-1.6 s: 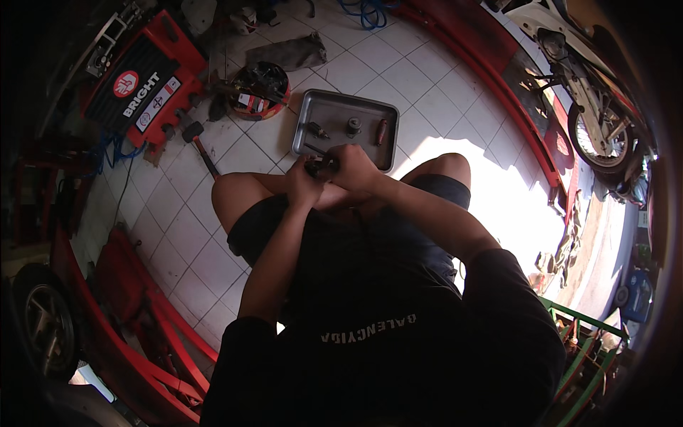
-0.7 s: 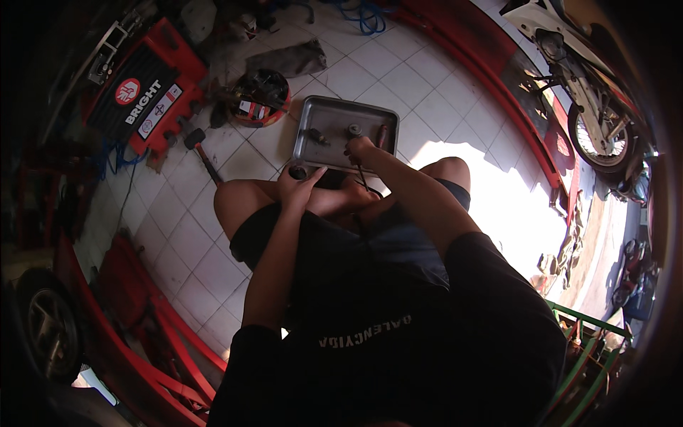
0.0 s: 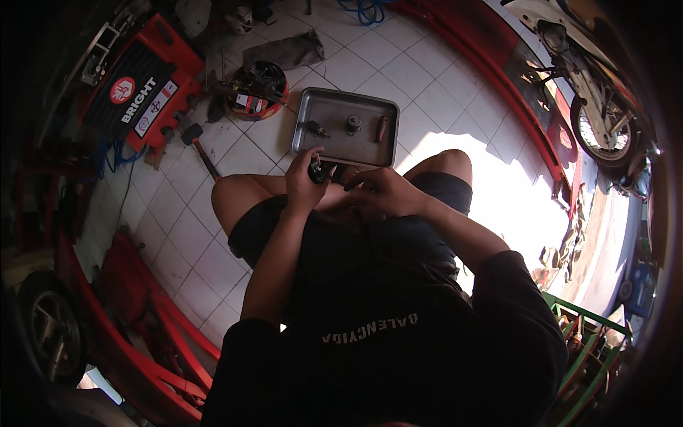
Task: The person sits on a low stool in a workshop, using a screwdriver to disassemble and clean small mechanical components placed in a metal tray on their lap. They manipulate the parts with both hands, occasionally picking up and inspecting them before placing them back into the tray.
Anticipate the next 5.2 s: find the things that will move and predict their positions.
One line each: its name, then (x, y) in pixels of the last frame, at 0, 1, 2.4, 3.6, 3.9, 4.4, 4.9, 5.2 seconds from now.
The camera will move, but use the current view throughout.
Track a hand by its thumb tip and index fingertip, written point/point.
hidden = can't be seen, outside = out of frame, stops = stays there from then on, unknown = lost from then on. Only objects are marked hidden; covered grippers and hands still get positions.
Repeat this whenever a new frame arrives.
round black motor end housing: (316, 171) (323, 179) (319, 174) (318, 144) (317, 142) (319, 154) (322, 162) (328, 157)
long thin black screwdriver shaft: hidden hidden (374, 168) (382, 121) (379, 123) (356, 144) (350, 156) (363, 145)
left hand: (332, 168)/(321, 148) (322, 175)/(330, 163) (319, 175)/(319, 156) (322, 147)/(316, 125) (320, 147)/(314, 125) (328, 157)/(320, 138) (343, 165)/(328, 137) (348, 162)/(335, 123)
right hand: (356, 195)/(351, 188) (362, 195)/(354, 194) (350, 173)/(363, 169) (361, 132)/(365, 130) (352, 135)/(362, 128) (330, 154)/(342, 145) (331, 163)/(345, 160) (345, 158)/(353, 151)

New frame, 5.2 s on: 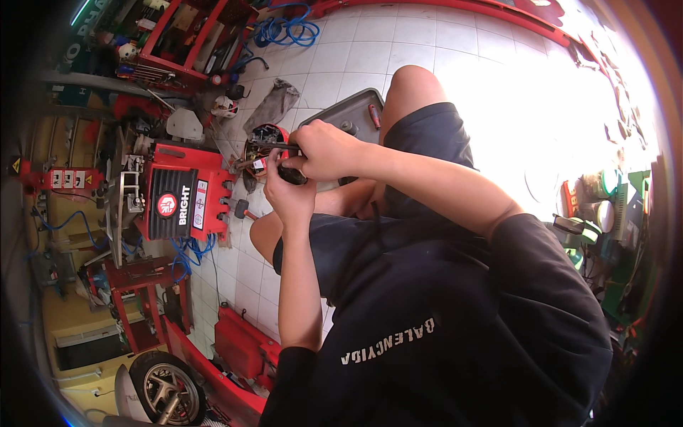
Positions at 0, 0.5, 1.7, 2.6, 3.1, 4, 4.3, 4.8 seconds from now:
round black motor end housing: (291, 173) (284, 164) (239, 172) (232, 116) (237, 124) (221, 129) (229, 126) (251, 123)
long thin black screwdriver shaft: (304, 148) (314, 151) (264, 152) (352, 166) (367, 184) (267, 102) (260, 88) (267, 95)
left hand: (311, 166)/(279, 147) (304, 157)/(278, 142) (263, 160)/(237, 147) (243, 112)/(229, 102) (244, 117)/(230, 107) (199, 126)/(221, 108) (203, 124)/(230, 103) (232, 113)/(256, 101)
right hand: (293, 166)/(303, 157) (266, 141)/(280, 154) (223, 97)/(241, 110) (336, 151)/(340, 155) (354, 168)/(358, 173) (256, 101)/(257, 101) (254, 97)/(255, 90) (261, 119)/(253, 98)

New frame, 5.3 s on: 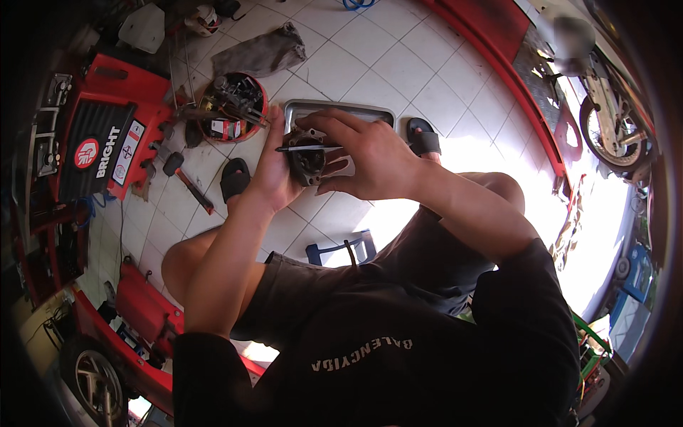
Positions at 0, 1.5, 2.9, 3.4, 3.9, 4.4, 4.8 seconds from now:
round black motor end housing: (305, 157) (323, 135) (322, 142) (299, 137) (305, 143) (315, 129) (316, 128)
long thin black screwdriver shaft: (336, 147) (337, 138) (330, 139) (310, 136) (313, 136) hidden hidden
left hand: (269, 106)/(326, 119) (142, 127)/(189, 100) (142, 135)/(160, 116) (145, 141)/(168, 124) (145, 141)/(169, 127) (131, 136)/(157, 119) (135, 130)/(161, 115)
right hand: (330, 192)/(309, 126) (314, 150)/(330, 117) (320, 146)/(325, 132) (302, 143)/(307, 134) (309, 148)/(311, 141) (309, 134)/(313, 121) (310, 132)/(314, 119)

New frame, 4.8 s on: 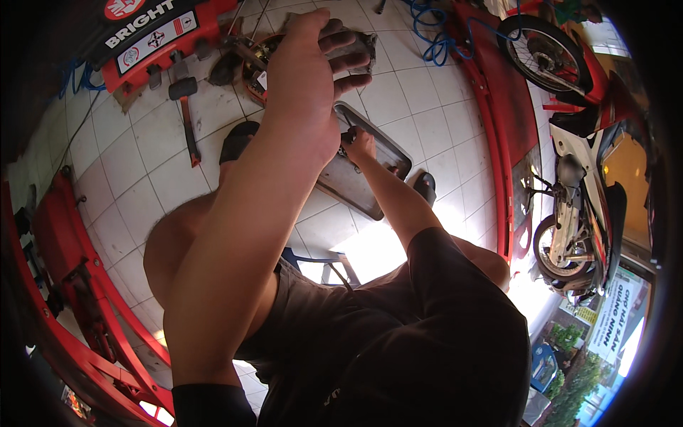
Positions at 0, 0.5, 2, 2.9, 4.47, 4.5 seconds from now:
left hand: (324, 12)/(341, 30) (331, 19)/(344, 33) (345, 24)/(355, 38) (327, 32)/(353, 46) (345, 28)/(368, 41) (345, 29)/(368, 41)
right hand: (341, 141)/(350, 131) (340, 139)/(349, 134) (339, 137)/(351, 133) (331, 120)/(342, 122) (343, 148)/(352, 141) (343, 148)/(352, 141)

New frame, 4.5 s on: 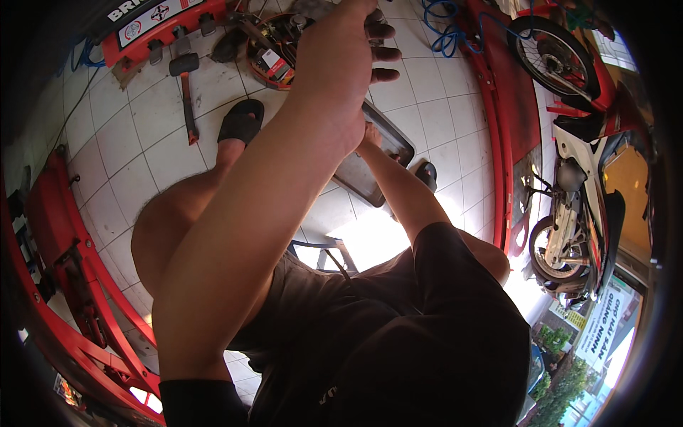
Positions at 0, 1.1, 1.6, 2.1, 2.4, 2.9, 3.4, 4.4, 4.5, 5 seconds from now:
left hand: outside/(391, 15) (386, 7)/(402, 26) (389, 8)/(403, 25) unknown
right hand: (346, 132)/(355, 125) (349, 134)/(358, 128) (342, 133)/(351, 125) (343, 134)/(353, 123) (342, 134)/(350, 123) (341, 135)/(351, 123) (343, 128)/(357, 117) (441, 183)/(442, 174) (443, 187)/(443, 178) (446, 195)/(448, 183)

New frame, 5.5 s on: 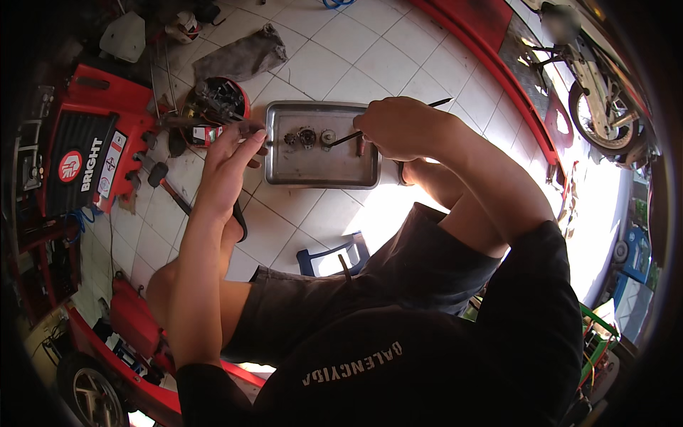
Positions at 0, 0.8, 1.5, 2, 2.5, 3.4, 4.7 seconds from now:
long thin black screwdriver shaft: (388, 122) (388, 129) (390, 132) (389, 133) (386, 133) (386, 136) (362, 141)
left hand: (258, 132)/(263, 129) (271, 178)/(254, 159) (271, 180)/(252, 159) (269, 181)/(251, 159) (270, 182)/(251, 163) (275, 186)/(256, 163) (275, 187)/(254, 159)
right hand: (379, 140)/(377, 140) (385, 145)/(369, 146) (384, 146)/(370, 147) (383, 146)/(370, 146) (375, 146)/(368, 143) (373, 149)/(364, 145) (366, 138)/(323, 110)

